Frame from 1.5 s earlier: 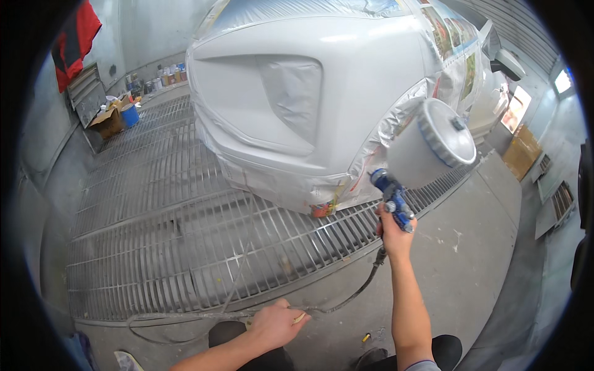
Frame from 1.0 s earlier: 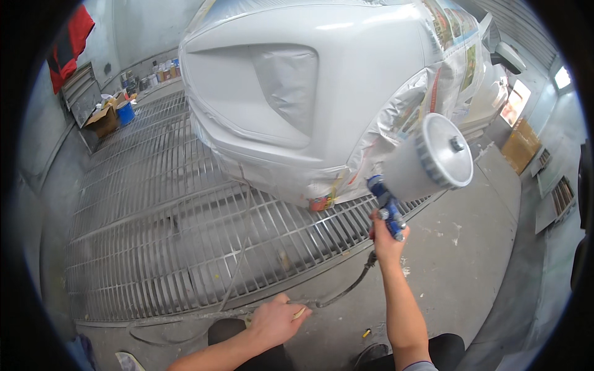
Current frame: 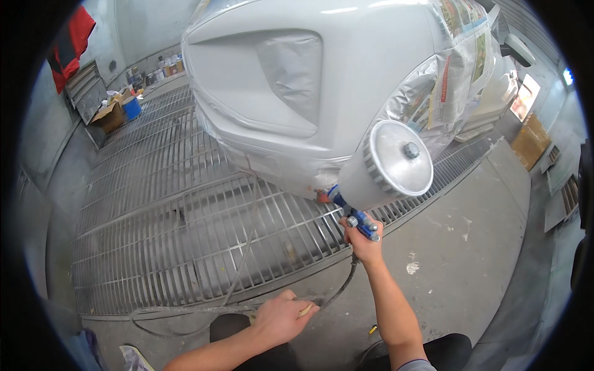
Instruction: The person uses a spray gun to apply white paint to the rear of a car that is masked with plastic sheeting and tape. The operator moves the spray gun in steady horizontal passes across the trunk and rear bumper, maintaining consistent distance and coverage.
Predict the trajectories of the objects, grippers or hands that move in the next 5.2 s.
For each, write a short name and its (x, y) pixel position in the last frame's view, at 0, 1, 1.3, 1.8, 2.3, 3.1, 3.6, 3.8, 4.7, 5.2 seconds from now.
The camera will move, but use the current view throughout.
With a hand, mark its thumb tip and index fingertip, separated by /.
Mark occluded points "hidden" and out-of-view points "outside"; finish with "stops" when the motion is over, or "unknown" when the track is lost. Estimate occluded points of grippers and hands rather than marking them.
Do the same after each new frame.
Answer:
blue spray gun with white cup: (362, 193) (338, 198) (410, 193) (456, 166) (436, 177) (480, 123) (419, 172) (402, 185) (400, 184) (443, 190)
gray air hose: (319, 308) (301, 297) (316, 291) (320, 264) (391, 330) (450, 251) (400, 318) (388, 328) (395, 328) (376, 303)
small yellowish cloth: (304, 310) (304, 310) (313, 306) (244, 292) outside outside outside outside outside outside
left hand: (316, 311)/(312, 307) (316, 309)/(314, 305) (324, 306)/(323, 300) (259, 286)/(258, 281) (237, 368)/outside outside outside outside outside outside
right hand: (345, 221)/(347, 221) (325, 225)/(327, 227) (390, 211)/(387, 215) (433, 175)/(427, 174) (427, 198)/(421, 197) (473, 129)/(460, 127) (412, 189)/(408, 194) (396, 206)/(393, 211) (393, 203)/(389, 210) (427, 201)/(419, 200)

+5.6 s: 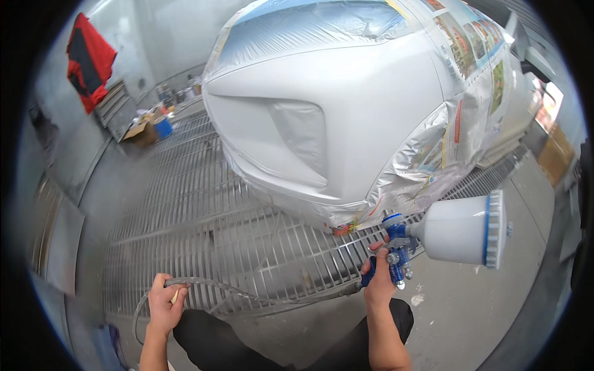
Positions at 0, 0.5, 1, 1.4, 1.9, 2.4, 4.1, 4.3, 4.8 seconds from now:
blue spray gun with white cup: (416, 237) (330, 257) (314, 242) (321, 228) (325, 230) (364, 293) (337, 285) (343, 293) (251, 355)
gray air hose: (260, 299) (187, 266) (179, 241) (179, 228) (182, 234) (205, 280) (219, 342) (213, 336) (190, 358)
small yellowish cloth: (175, 298) (157, 218) (132, 231) (122, 237) (130, 234) hidden (138, 326) (146, 321) (167, 322)
left hand: (184, 290)/(184, 287) (164, 217)/(166, 219) (137, 214)/(140, 219) (126, 215)/(129, 221) (136, 220)/(139, 225) (187, 247)/(190, 245) (175, 332)/(170, 329) (176, 326)/(173, 324) (191, 340)/(191, 337)
right hand: (382, 249)/(381, 240) (296, 260)/(295, 259) (284, 234)/(289, 230) (292, 218)/(293, 217) (297, 221)/(299, 220) (327, 291)/(326, 290) (307, 291)/(309, 288) (310, 297)/(317, 291) (226, 349)/(234, 347)

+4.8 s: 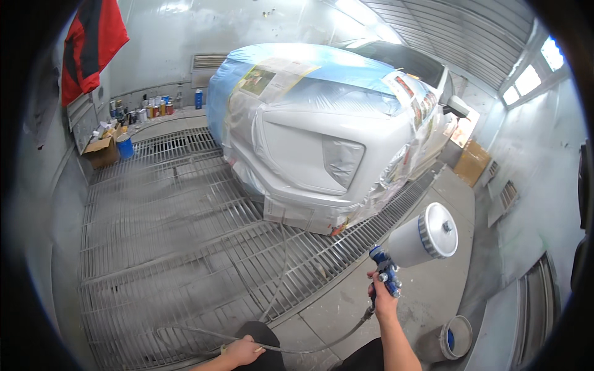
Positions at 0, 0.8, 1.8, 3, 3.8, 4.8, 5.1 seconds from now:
blue spray gun with white cup: (395, 257) (381, 246) (428, 263) (400, 251) (378, 252) (397, 250) (396, 251)
gray air hose: (302, 352) (279, 355) (292, 339) (280, 348) (282, 355) stops
small yellowish cloth: (225, 350) (217, 355) (213, 346) (208, 350) stops
left hand: (265, 352)/(258, 352) (235, 345)/(231, 351) (234, 337)/(230, 344) stops
right hand: (374, 275)/(371, 276) (361, 266)/(357, 269) (405, 271)/(402, 268) (380, 267)/(377, 264) (362, 271)/(359, 273) (379, 271)/(376, 272) (378, 271)/(375, 273)

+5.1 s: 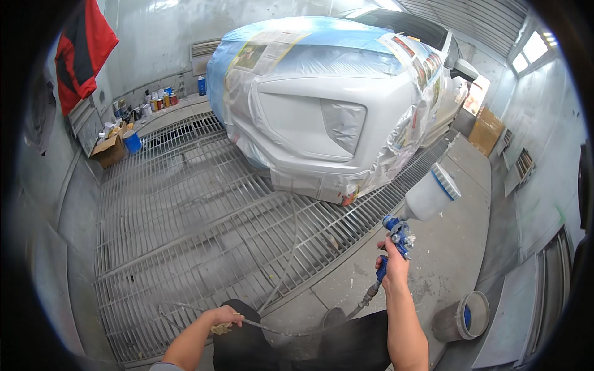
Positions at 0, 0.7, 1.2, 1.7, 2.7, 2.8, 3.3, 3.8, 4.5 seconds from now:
blue spray gun with white cup: (407, 216) (400, 215) (396, 214) stops
right hand: (388, 238)/(386, 241) (384, 238)/(381, 243) (380, 238)/(377, 243) stops

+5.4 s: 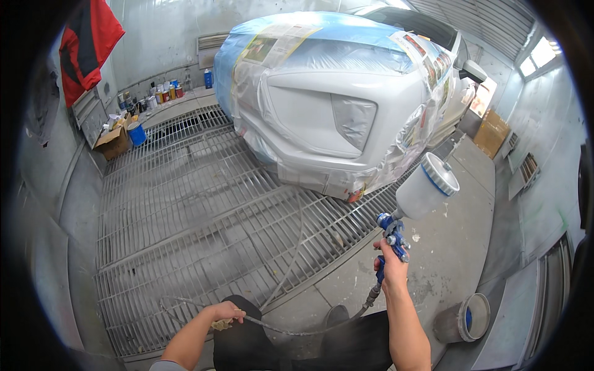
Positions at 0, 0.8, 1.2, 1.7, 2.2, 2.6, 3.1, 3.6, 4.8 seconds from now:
blue spray gun with white cup: (400, 215) (398, 215) (394, 215) (392, 214) (398, 214) (406, 216) (418, 228) (418, 213) (552, 167)
gray air hose: (295, 333) (295, 334) (295, 337) (295, 336) (290, 330) (291, 326) (294, 324) (310, 309) hidden
left hand: (246, 315)/(241, 322) (246, 315)/(241, 322) (245, 315)/(241, 323) (245, 316)/(241, 323) (244, 315)/(240, 323) (244, 315)/(240, 323) (249, 316)/(244, 323) (272, 321)/(267, 331) outside
right hand: (385, 239)/(380, 243) (383, 240)/(379, 245) (380, 241)/(377, 245) (377, 239)/(373, 245) (379, 237)/(375, 240) (384, 238)/(384, 233) (390, 246)/(391, 236) (399, 219)/(394, 220) (564, 229)/(557, 257)

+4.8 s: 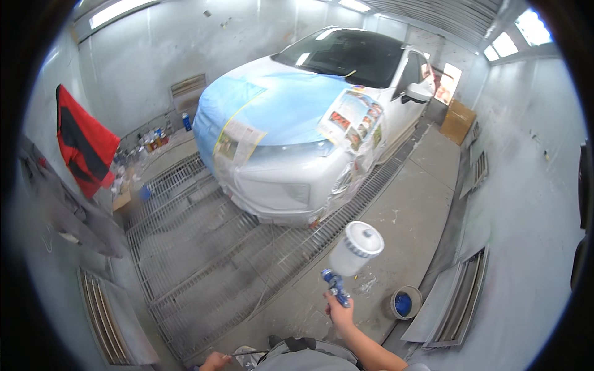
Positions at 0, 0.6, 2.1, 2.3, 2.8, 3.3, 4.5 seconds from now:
blue spray gun with white cup: (343, 269) (413, 277) (389, 282) (373, 276) (329, 243) (253, 215) (229, 236)
gray air hose: (252, 352) (314, 351) (316, 369) (292, 367) (225, 329) (168, 276) (200, 228)
small yellowish cloth: hidden hidden hidden hidden (173, 344) (130, 269) (168, 227)
left hand: (230, 356)/(230, 360) (271, 358)/(269, 363) outside outside (177, 339)/(179, 341) (135, 266)/(134, 267) (180, 239)/(178, 238)
right hand: (327, 293)/(326, 299) (400, 295)/(396, 298) (380, 300)/(377, 304) (361, 293)/(359, 298) (311, 263)/(308, 266) (241, 231)/(240, 234) (219, 237)/(219, 238)

